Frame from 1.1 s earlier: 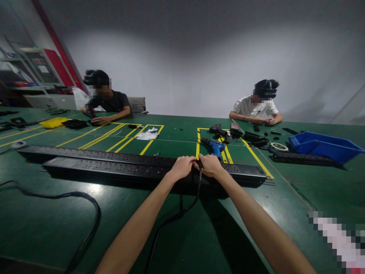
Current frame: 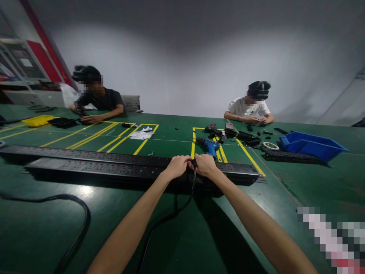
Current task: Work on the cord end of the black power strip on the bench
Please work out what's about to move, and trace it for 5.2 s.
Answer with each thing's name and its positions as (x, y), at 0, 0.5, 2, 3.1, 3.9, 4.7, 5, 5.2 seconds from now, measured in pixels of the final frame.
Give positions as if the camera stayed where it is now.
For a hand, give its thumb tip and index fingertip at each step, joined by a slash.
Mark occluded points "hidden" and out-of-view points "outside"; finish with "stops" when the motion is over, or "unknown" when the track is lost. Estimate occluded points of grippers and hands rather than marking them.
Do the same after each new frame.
right hand: (189, 163)/(198, 161) (189, 163)/(198, 163) (191, 163)/(199, 163) (191, 161)/(199, 162) (192, 162)/(199, 162) (192, 164)/(194, 165) (197, 166)/(195, 162) (195, 168)/(196, 162)

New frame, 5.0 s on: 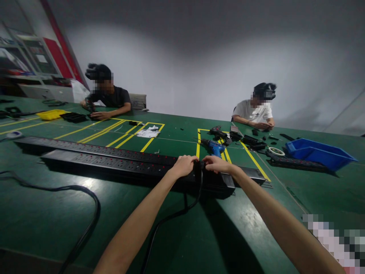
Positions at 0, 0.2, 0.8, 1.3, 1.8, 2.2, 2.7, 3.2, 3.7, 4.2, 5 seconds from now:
right hand: (204, 167)/(201, 163) (201, 169)/(202, 163) (198, 163)/(200, 162) (198, 165)/(200, 163) (198, 162)/(199, 164) (204, 167)/(200, 163) (199, 163)/(201, 163) stops

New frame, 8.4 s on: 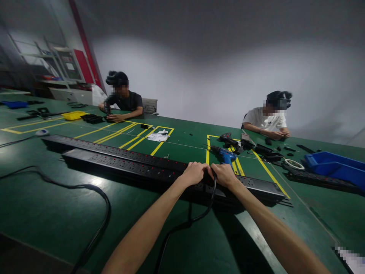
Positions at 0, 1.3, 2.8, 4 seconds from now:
right hand: (209, 168)/(213, 171) (211, 170)/(219, 178) (210, 173)/(214, 173) (210, 172)/(214, 172)

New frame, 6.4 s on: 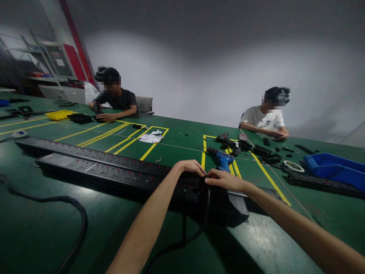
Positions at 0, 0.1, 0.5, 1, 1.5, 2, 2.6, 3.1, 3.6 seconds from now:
black power plug with cord: (206, 182) (207, 182) (208, 182) (208, 180) (224, 174) (250, 220) (268, 259) stops
right hand: (208, 178)/(209, 179) (206, 181)/(209, 180) (209, 187)/(208, 180) (204, 178)/(204, 176) (215, 171)/(214, 166) (244, 217)/(237, 201) (280, 220)/(269, 215) (285, 202)/(284, 195) (272, 205)/(281, 194)

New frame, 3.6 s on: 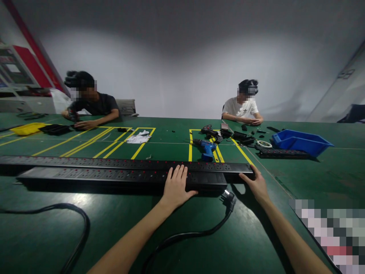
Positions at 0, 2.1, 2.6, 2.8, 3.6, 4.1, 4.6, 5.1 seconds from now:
black power plug with cord: (229, 199) (229, 199) (229, 199) (229, 199) (229, 199) (234, 201) (220, 169) (189, 160)
left hand: (200, 190)/(191, 166) (199, 189)/(191, 168) (199, 189)/(191, 168) (199, 188)/(191, 168) (222, 213)/(233, 202) (239, 207)/(242, 204) (219, 174)/(226, 169) (194, 161)/(196, 155)
right hand: (242, 172)/(249, 164) (237, 177)/(241, 165) (238, 177)/(241, 165) unknown

